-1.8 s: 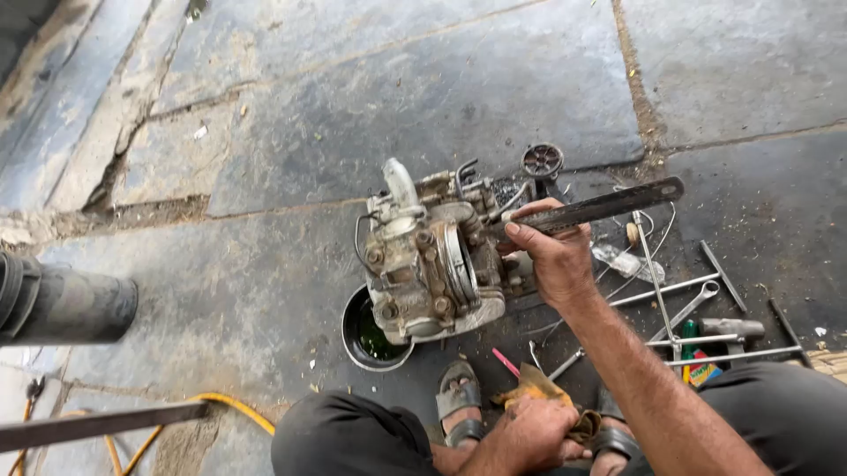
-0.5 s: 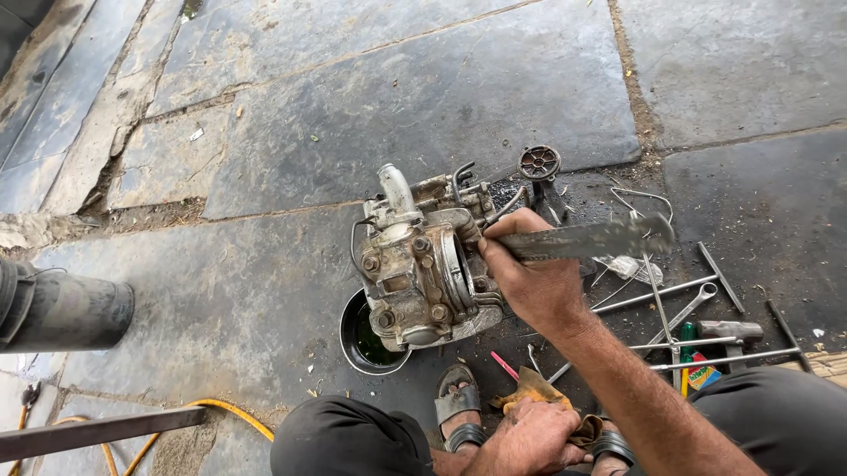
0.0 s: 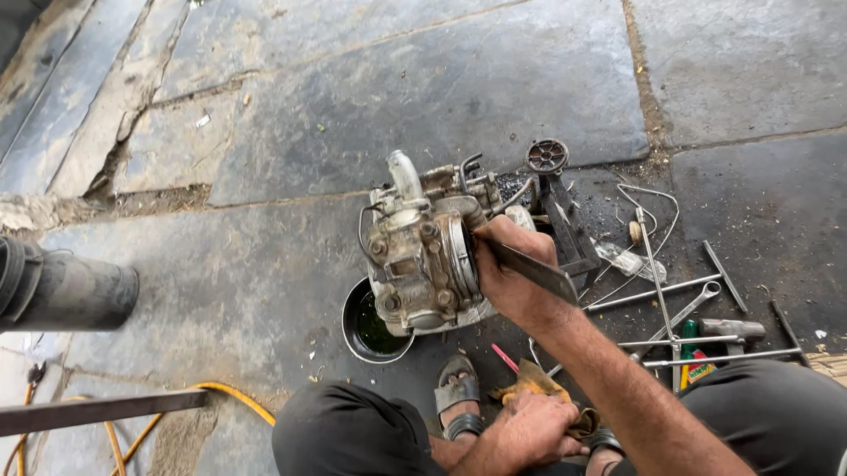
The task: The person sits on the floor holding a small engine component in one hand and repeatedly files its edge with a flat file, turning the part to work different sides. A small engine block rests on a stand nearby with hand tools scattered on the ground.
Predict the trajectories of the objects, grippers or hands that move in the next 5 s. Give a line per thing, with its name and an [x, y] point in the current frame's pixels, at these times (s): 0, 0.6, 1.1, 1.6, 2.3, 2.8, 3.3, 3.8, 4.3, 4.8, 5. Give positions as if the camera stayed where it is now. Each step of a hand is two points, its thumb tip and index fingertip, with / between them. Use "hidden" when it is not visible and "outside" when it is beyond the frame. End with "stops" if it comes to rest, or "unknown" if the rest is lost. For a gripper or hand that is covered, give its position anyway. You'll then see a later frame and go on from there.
flat metal file blade: [527, 266] [536, 243] [576, 201] [572, 237] [553, 206] [486, 261] [568, 200] [523, 209] [522, 216] [542, 224] [546, 232]
right hand: [480, 237]/[482, 235] [489, 230]/[489, 227] [498, 231]/[491, 223] [495, 252]/[484, 240] [492, 238]/[482, 229] [489, 221]/[496, 231] [501, 229]/[489, 221] [492, 231]/[480, 224] [500, 218]/[486, 218] [486, 227]/[487, 231] [508, 215]/[500, 221]

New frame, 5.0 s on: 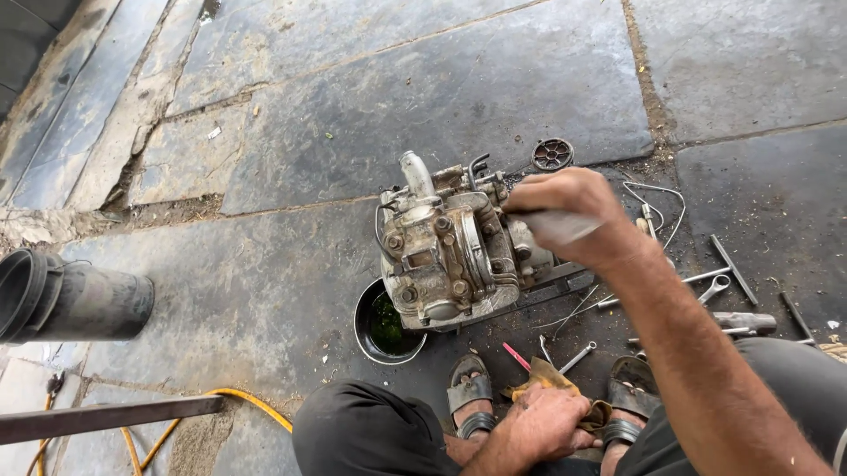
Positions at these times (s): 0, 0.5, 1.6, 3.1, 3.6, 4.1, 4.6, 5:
flat metal file blade: [553, 225] [573, 249] [509, 176] [650, 217] [633, 230] [610, 194] [598, 214] [569, 259]
right hand: [516, 210]/[508, 216] [508, 236]/[498, 226] [554, 228]/[557, 227] [609, 228]/[606, 220] [552, 250]/[545, 242] [533, 236]/[526, 235] [529, 237]/[526, 231] [508, 255]/[505, 243]

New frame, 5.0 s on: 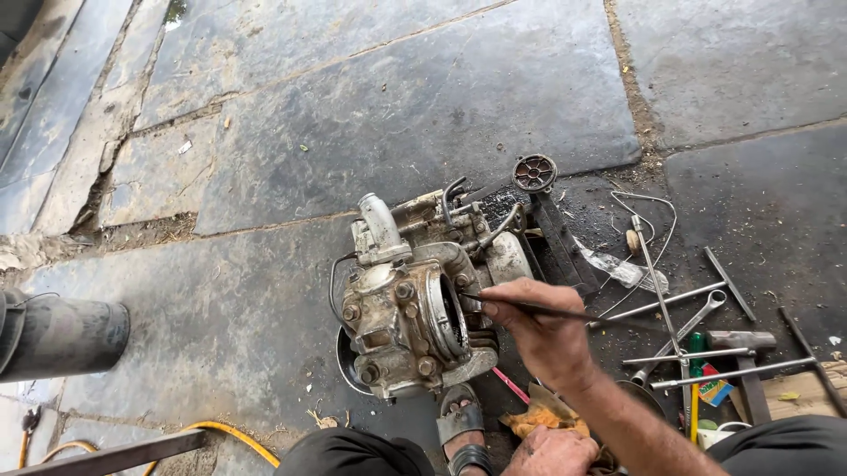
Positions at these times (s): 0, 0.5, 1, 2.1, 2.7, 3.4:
flat metal file blade: [556, 313] [529, 293] [565, 263] [570, 268] [545, 292] [603, 216]
left hand: [588, 468]/[585, 458] outside/[575, 457] outside/[579, 462] stops
right hand: [487, 310]/[483, 296] [487, 299]/[484, 285] [491, 290]/[485, 284] [490, 283]/[487, 272] [503, 310]/[492, 302] [518, 282]/[508, 283]

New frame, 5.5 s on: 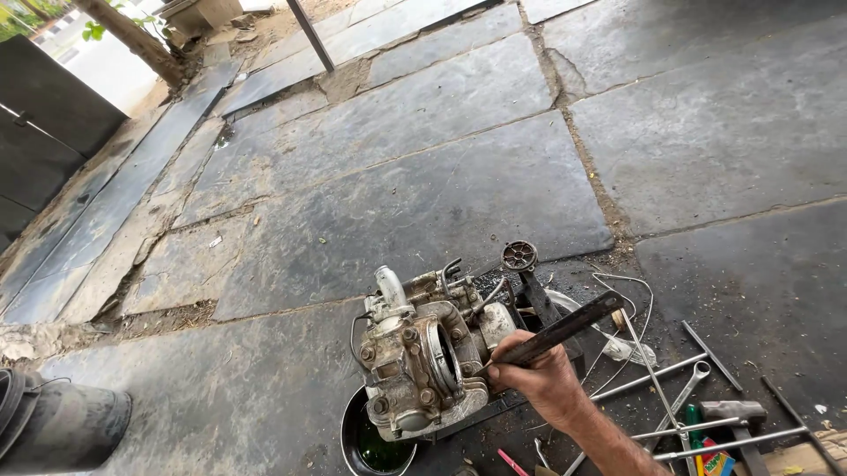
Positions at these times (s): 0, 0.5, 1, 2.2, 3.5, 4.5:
flat metal file blade: [556, 333] [571, 337] [581, 344] [590, 341] [567, 363] [587, 344]
right hand: [492, 371]/[494, 368] [504, 370]/[502, 362] [516, 379]/[515, 372] [514, 375]/[513, 369] [511, 401]/[508, 391] [514, 376]/[508, 367]

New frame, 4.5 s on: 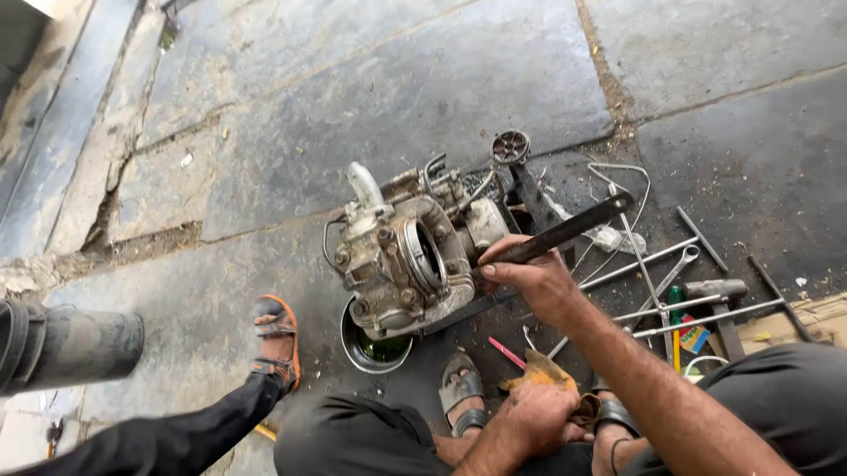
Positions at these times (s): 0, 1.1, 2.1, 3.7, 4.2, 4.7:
flat metal file blade: [559, 234] [573, 242] [537, 254] [551, 248] [569, 250] [615, 227]
dirty orange rag: [543, 374] [544, 376] [556, 370] hidden hidden [536, 395]
left hand: [587, 442]/[565, 416] [592, 446]/[575, 417] [543, 299]/[535, 295] unknown
right hand: [488, 271]/[483, 264] [499, 266]/[493, 263] [487, 302]/[485, 302] [488, 285]/[484, 283] [505, 298]/[502, 294] [529, 261]/[526, 256]

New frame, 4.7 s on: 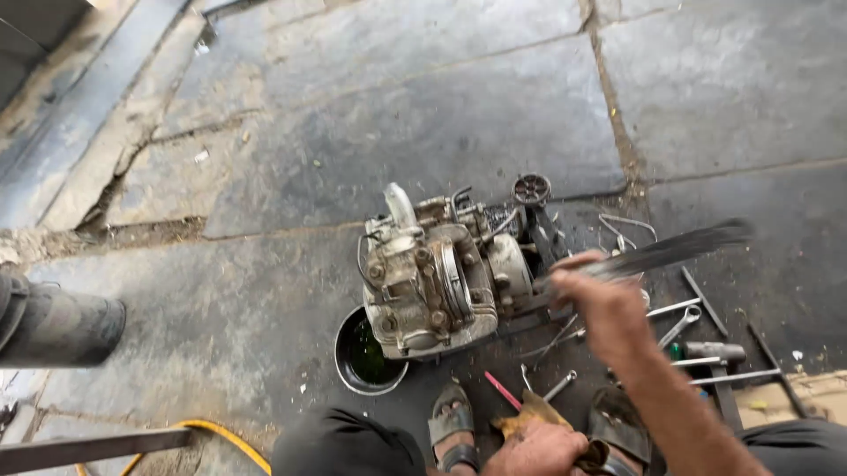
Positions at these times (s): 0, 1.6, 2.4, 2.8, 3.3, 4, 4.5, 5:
flat metal file blade: [648, 258] [617, 284] [543, 265] [580, 238] [566, 231] outside outside outside
dirty orange rag: [532, 416] [529, 440] [515, 413] [532, 415] [538, 426] [533, 421] [533, 438] [533, 438]
left hand: [579, 472]/[576, 461] [581, 449]/[579, 446] [563, 451]/[556, 430] [570, 445]/[552, 425] [567, 442]/[549, 417] [536, 440]/[521, 410] [582, 179]/[533, 165] [535, 198]/[491, 170]
right hand: [558, 279]/[555, 275] [567, 278]/[548, 283] [475, 273]/[470, 264] [495, 248]/[490, 246] [489, 225]/[485, 216] [713, 171]/[692, 191] outside outside

